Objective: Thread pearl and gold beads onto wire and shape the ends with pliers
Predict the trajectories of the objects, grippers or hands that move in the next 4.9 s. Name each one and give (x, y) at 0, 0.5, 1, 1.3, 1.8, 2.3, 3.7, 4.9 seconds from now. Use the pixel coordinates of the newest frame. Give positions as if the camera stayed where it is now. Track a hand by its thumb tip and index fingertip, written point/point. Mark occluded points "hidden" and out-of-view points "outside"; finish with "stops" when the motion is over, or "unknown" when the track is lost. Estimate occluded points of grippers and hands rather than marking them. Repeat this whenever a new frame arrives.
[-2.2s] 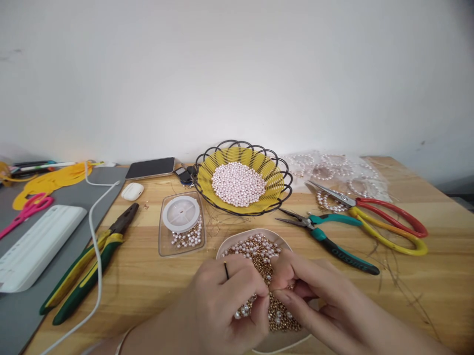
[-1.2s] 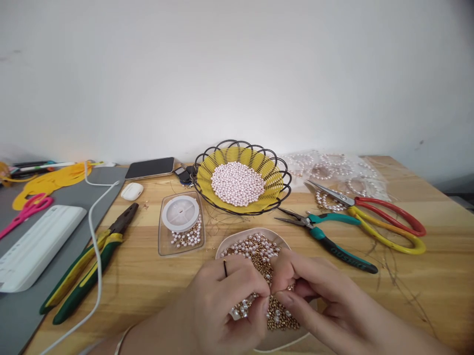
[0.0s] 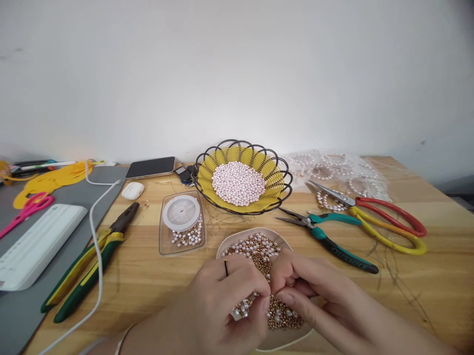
left hand: (256, 290)/(266, 315) (256, 290)/(265, 317) (252, 289)/(263, 320) (253, 289)/(267, 320) (252, 288)/(263, 318) (253, 285)/(263, 313) (258, 303)/(265, 320) (258, 300)/(261, 313)
right hand: (276, 290)/(280, 305) (275, 288)/(279, 307) (273, 286)/(280, 303) (274, 288)/(282, 307) (273, 285)/(278, 303) (270, 283)/(276, 304) (279, 297)/(288, 316) (283, 292)/(284, 312)

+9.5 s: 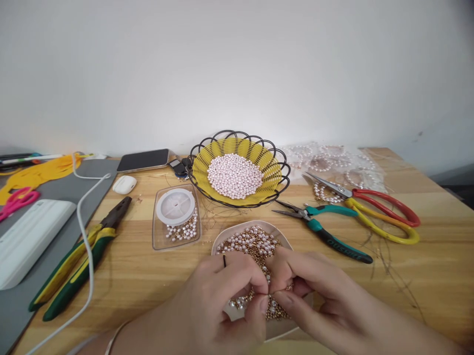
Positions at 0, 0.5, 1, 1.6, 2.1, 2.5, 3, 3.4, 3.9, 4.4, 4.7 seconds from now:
right hand: (274, 296)/(285, 308) (271, 301)/(287, 309) (270, 295)/(285, 309) (269, 292)/(284, 310) (271, 294)/(288, 308) (269, 290)/(284, 310) (267, 290)/(284, 308) (268, 290)/(282, 309) (271, 286)/(281, 306) (271, 289)/(281, 307) (269, 284)/(280, 304)

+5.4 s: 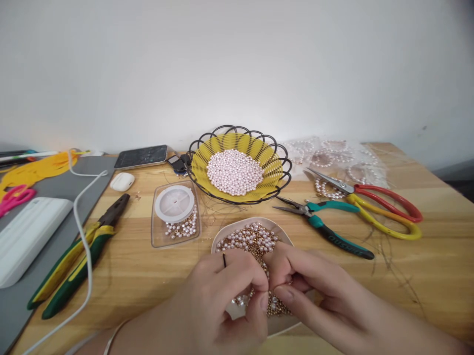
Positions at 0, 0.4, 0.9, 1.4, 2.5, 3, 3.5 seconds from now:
left hand: (251, 286)/(261, 307) (252, 289)/(262, 307) (253, 291)/(261, 311) (253, 292)/(262, 313) (250, 276)/(259, 299) (250, 280)/(259, 303) (251, 281)/(258, 304)
right hand: (273, 286)/(285, 305) (274, 289)/(284, 305) (274, 290)/(285, 308) (276, 292)/(289, 310) (268, 283)/(273, 296) (272, 281)/(279, 303) (269, 277)/(280, 298)

